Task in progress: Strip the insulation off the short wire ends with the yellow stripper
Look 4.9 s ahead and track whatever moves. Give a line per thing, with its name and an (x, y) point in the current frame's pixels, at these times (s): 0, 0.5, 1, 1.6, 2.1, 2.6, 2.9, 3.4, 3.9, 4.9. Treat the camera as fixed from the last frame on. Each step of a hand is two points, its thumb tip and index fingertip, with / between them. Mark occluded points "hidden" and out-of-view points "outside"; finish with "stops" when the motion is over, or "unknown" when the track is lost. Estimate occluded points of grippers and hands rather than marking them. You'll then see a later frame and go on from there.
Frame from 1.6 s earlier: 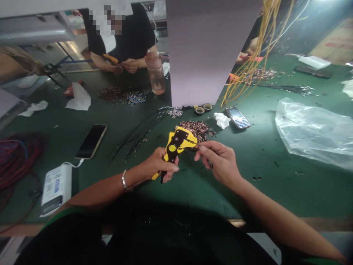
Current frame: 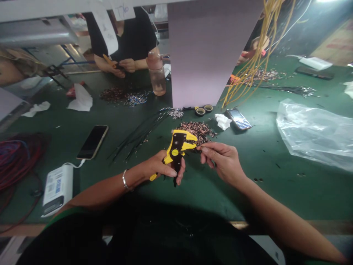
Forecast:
yellow and black wire stripper: (175, 152) (174, 152) (173, 153) (172, 146) (168, 140) (167, 140) (169, 143) (174, 146) (176, 148) (179, 152)
short black wire: (201, 148) (201, 149) (201, 149) (201, 147) (190, 156) (190, 157) (196, 149) (196, 145) (209, 155) (190, 159)
left hand: (177, 176)/(184, 169) (180, 177)/(182, 171) (181, 177)/(179, 172) (175, 169)/(181, 161) (176, 157)/(177, 151) (176, 158)/(175, 151) (173, 163)/(179, 155) (166, 174)/(187, 154) (170, 174)/(188, 154) (179, 173)/(184, 165)
right hand: (202, 149)/(198, 149) (202, 149)/(199, 149) (202, 149)/(199, 150) (201, 147)/(198, 148) (194, 157)/(190, 160) (192, 158)/(190, 162) (199, 149)/(196, 150) (202, 150)/(195, 147) (205, 150)/(199, 151) (192, 168)/(182, 162)

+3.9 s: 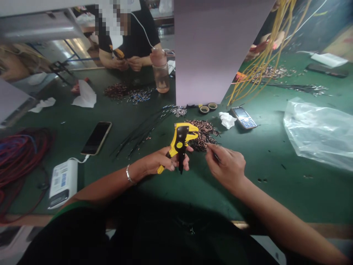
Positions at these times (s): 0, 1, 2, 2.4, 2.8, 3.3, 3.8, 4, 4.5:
short black wire: (213, 153) (193, 157) (205, 144) stops
left hand: (172, 171)/(191, 152) (182, 171)/(187, 163) (175, 170)/(187, 162) (175, 172)/(188, 164) (179, 173)/(187, 167) (181, 172)/(185, 169) (182, 168)/(181, 165) (181, 166)/(179, 163) (175, 165)/(182, 156)
right hand: (209, 149)/(202, 149) (195, 166)/(185, 160) (207, 144)/(204, 144) (205, 146)/(202, 146) (204, 147)/(201, 148) (204, 147)/(201, 147) (205, 145)/(202, 146) (204, 144)/(201, 146) (205, 144)/(205, 144)

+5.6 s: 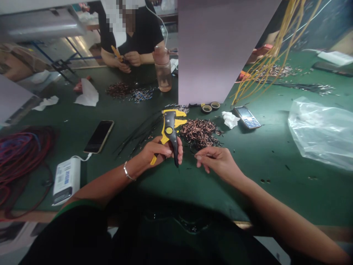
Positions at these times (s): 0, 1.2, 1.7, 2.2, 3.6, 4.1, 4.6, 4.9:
yellow and black wire stripper: (169, 132) (185, 147) (185, 150) (185, 150) (181, 150) stops
short black wire: (194, 155) (201, 151) (198, 154) (198, 153) (206, 145) stops
left hand: (169, 155)/(179, 146) (182, 171)/(194, 157) (186, 170)/(190, 161) (188, 167)/(185, 162) (178, 171)/(189, 167) (178, 170)/(187, 168) (181, 170)/(185, 167) (183, 171)/(184, 167)
right hand: (196, 158)/(196, 160) (204, 154)/(199, 156) (202, 157)/(196, 161) (201, 157)/(195, 159) (207, 147)/(207, 147) stops

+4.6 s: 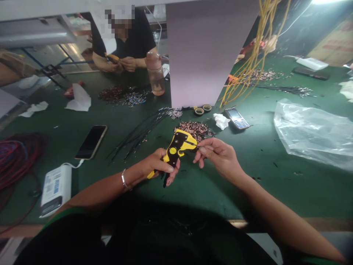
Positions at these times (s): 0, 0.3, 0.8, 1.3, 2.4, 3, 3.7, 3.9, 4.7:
yellow and black wire stripper: (173, 152) (173, 153) (175, 152) (168, 140) (167, 137) (172, 141) stops
short black wire: (199, 147) (199, 148) (200, 148) (194, 148) (187, 151) (190, 148) stops
left hand: (174, 172)/(179, 169) (176, 174)/(178, 169) (175, 172)/(177, 168) (166, 160)/(177, 151) (166, 158)/(178, 147) (171, 162)/(184, 151) (171, 159)/(177, 154) (172, 156)/(179, 152) (172, 155)/(178, 153)
right hand: (200, 149)/(199, 148) (200, 149)/(200, 148) (198, 148)/(199, 148) (195, 149)/(196, 149) (191, 154)/(192, 157) (192, 150)/(193, 153) stops

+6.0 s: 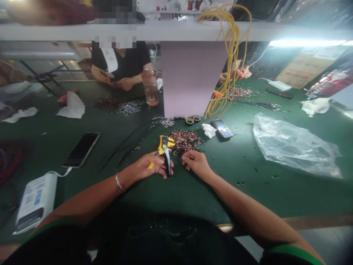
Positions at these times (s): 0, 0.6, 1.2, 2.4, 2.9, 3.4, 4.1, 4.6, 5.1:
yellow and black wire stripper: (165, 149) (164, 150) (164, 150) (164, 151) (164, 148) (162, 147) (161, 146) (157, 145) (158, 148)
short black wire: (181, 156) (181, 156) (181, 157) (181, 158) (182, 158) (182, 157) (183, 154) (176, 163) (174, 164)
left hand: (163, 164)/(173, 152) (162, 163)/(171, 153) (162, 163)/(171, 153) (162, 164)/(169, 160) (160, 172)/(170, 160) (157, 171)/(171, 152) (154, 172)/(172, 154) (149, 171)/(167, 158) (146, 173)/(166, 161)
right hand: (181, 157)/(183, 160) (181, 158)/(183, 158) (181, 158)/(183, 158) (181, 158)/(183, 158) (182, 157)/(184, 158) (181, 156)/(184, 158) (185, 151)/(187, 151) (177, 162)/(177, 162) (174, 165)/(176, 164)

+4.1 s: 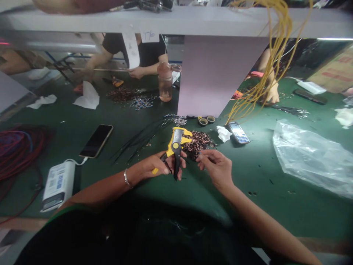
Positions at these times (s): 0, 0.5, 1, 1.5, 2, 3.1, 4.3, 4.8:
short black wire: (196, 158) (188, 166) (187, 167) (187, 168) (195, 164) (189, 161) (203, 152) (201, 153)
left hand: (167, 174)/(185, 157) (162, 172)/(181, 161) (160, 174)/(180, 164) (160, 174)/(179, 167) (163, 174)/(183, 161) (164, 173)/(183, 158) (162, 178)/(185, 166) (162, 181)/(186, 169)
right hand: (199, 155)/(201, 154) (190, 166)/(189, 165) (187, 169)/(188, 167) (189, 169)/(188, 170) (195, 164)/(195, 164) (191, 162)/(189, 162) (204, 153)/(204, 151) (202, 155)/(201, 153)

